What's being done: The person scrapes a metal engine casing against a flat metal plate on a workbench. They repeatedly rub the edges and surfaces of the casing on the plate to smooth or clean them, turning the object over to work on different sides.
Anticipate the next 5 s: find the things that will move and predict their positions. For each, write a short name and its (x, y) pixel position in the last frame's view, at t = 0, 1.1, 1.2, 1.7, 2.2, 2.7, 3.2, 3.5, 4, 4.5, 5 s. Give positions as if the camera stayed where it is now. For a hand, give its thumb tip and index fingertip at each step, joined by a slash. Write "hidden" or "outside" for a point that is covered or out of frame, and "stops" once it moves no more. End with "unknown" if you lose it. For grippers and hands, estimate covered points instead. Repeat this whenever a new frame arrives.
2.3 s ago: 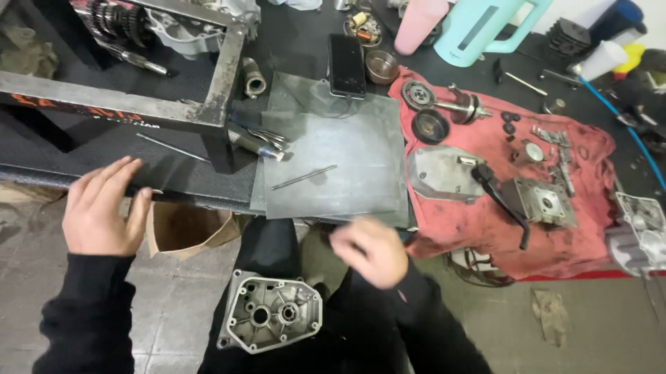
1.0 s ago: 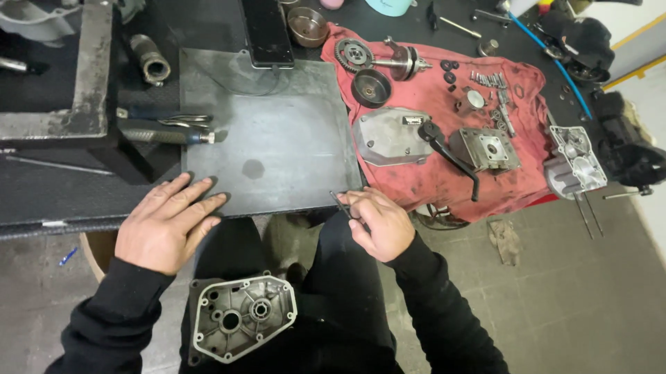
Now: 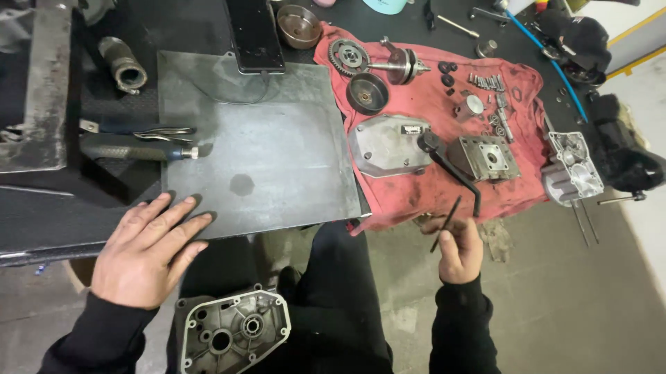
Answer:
silver metal engine casing: (233, 331) (233, 331) (233, 331) (226, 335) (223, 321) (240, 304) (238, 312) (234, 317) (205, 341) (230, 292) (321, 168)
short thin dark metal rod: (446, 223) (525, 177) (513, 173) (510, 182) stops
right hand: (444, 232)/(443, 227) (526, 188)/(531, 196) (517, 181)/(524, 186) (398, 251)/(386, 244) (336, 309)/(288, 298) (335, 338)/(268, 300) (339, 359)/(269, 312) (339, 369)/(267, 318) (318, 355)/(272, 319) (295, 325)/(290, 236) (348, 205)/(320, 179)

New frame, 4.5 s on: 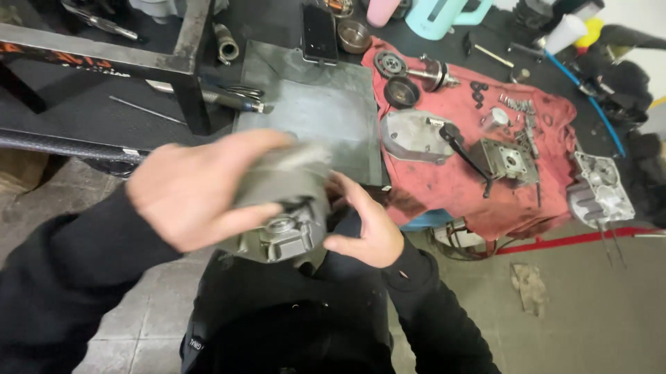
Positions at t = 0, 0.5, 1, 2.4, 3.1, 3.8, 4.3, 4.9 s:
silver metal engine casing: (283, 203) (364, 140) (377, 126) (363, 134) (366, 151) (350, 153) (350, 158) (348, 158)
left hand: (269, 206)/(271, 125) (311, 97)/(308, 36) (272, 184)/(274, 154) (270, 169)/(271, 157) (267, 167)/(266, 156) (274, 173)/(272, 160) (272, 179)/(280, 158) (272, 178)/(279, 157)
right hand: (326, 245)/(334, 175) (382, 165)/(361, 147) (376, 162)/(386, 131) (364, 157)/(372, 131) (365, 173)/(368, 155) (346, 220)/(360, 201) (303, 214)/(310, 181) (300, 215)/(308, 178)

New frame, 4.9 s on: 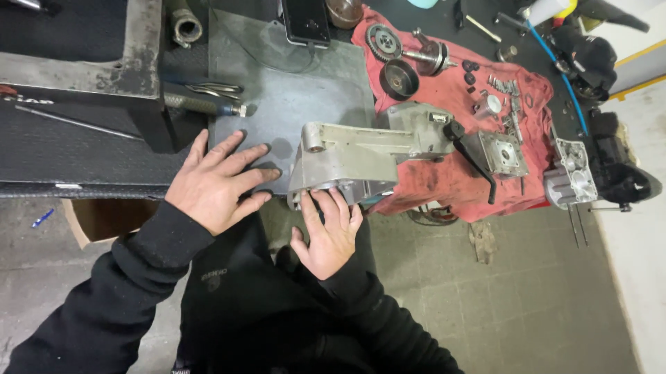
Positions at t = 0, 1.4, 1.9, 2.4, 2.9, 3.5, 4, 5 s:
silver metal engine casing: (347, 164) (317, 171) (358, 162) (375, 163) (385, 168) (339, 158) (319, 162) (372, 165)
left hand: (265, 197)/(271, 172) (251, 211)/(248, 183) (269, 196)/(273, 166) (271, 197)/(276, 167) (266, 198)/(273, 169) (266, 199)/(272, 170) (250, 206)/(248, 178) (264, 199)/(265, 164)
right hand: (295, 230)/(304, 192) (293, 227)/(290, 198) (321, 222)/(319, 191) (323, 226)/(327, 195) (332, 227)/(337, 201) (297, 228)/(298, 195) (294, 229)/(287, 192) (323, 216)/(325, 197)

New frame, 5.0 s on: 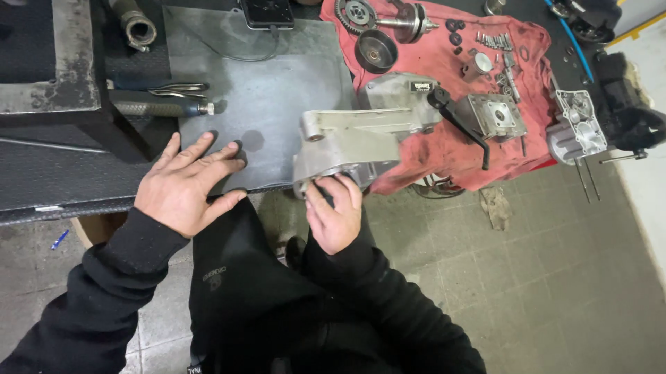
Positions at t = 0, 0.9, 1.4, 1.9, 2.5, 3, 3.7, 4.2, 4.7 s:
silver metal engine casing: (354, 145) (335, 167) (342, 158) (346, 136) (293, 137) (293, 149) (287, 154) (286, 156) (357, 153)
left hand: (241, 195)/(236, 159) (278, 218)/(259, 142) (309, 201)/(288, 142) (228, 194)/(226, 154) (225, 192)/(219, 158) (226, 195)/(223, 163) (234, 203)/(216, 179) (224, 200)/(215, 183) (236, 195)/(230, 164)
right hand: (309, 204)/(306, 186) (300, 219)/(300, 192) (347, 178)/(380, 128) (348, 154)/(366, 117) (297, 152)/(310, 121) (285, 175)/(295, 141) (280, 182)/(289, 154) (284, 187)/(293, 157) (333, 181)/(344, 150)

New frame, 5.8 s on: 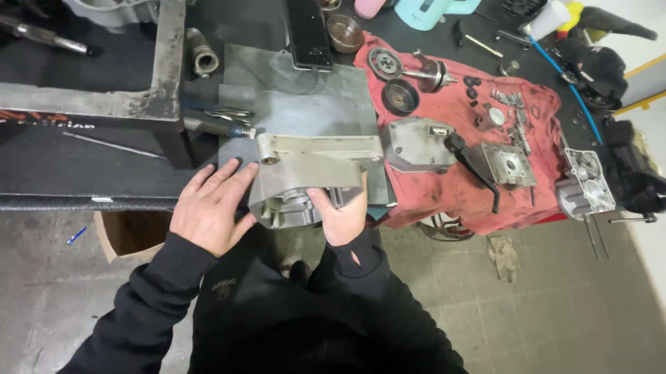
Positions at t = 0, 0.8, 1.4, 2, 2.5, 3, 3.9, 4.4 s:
silver metal engine casing: (312, 177) (298, 178) (294, 182) (294, 182) (286, 186) (289, 183) (287, 186) (298, 186)
left hand: (254, 212)/(253, 167) (246, 212)/(248, 178) (242, 214)/(246, 183) (242, 214)/(246, 179) (241, 212)/(239, 178) (240, 213)/(240, 182) (242, 211)/(243, 186) (240, 213)/(244, 187)
right hand: (310, 188)/(326, 162) (305, 188)/(325, 163) (304, 193)/(327, 166) (302, 191)/(319, 167) (301, 196)/(323, 167) (302, 195)/(319, 166) (301, 201)/(314, 175) (310, 204)/(316, 181)

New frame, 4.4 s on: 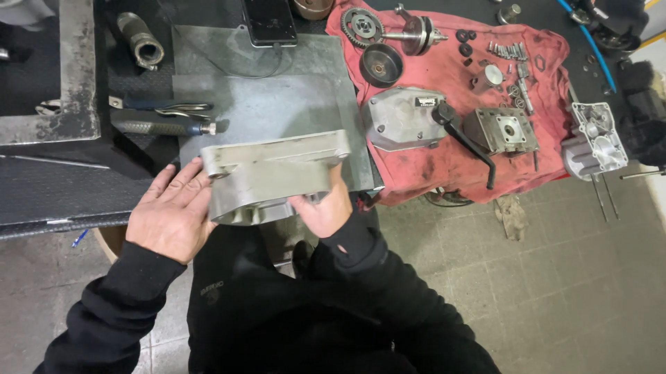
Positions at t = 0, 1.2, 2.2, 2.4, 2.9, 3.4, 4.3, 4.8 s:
silver metal engine casing: (275, 177) (276, 175) (360, 168) (337, 176) (273, 181) (333, 171) (268, 176) (284, 174)
left hand: (215, 211)/(214, 183) (219, 214)/(217, 181) (229, 208)/(227, 171) (229, 209)/(228, 171) (216, 219)/(219, 180) (226, 207)/(225, 169) (220, 212)/(215, 178) (214, 215)/(219, 178)
right hand: (290, 195)/(294, 169) (287, 182)/(306, 145) (358, 178)/(360, 158) (336, 184)/(344, 161) (287, 191)/(293, 161) (330, 182)/(335, 159) (279, 187)/(292, 154) (298, 186)/(307, 158)

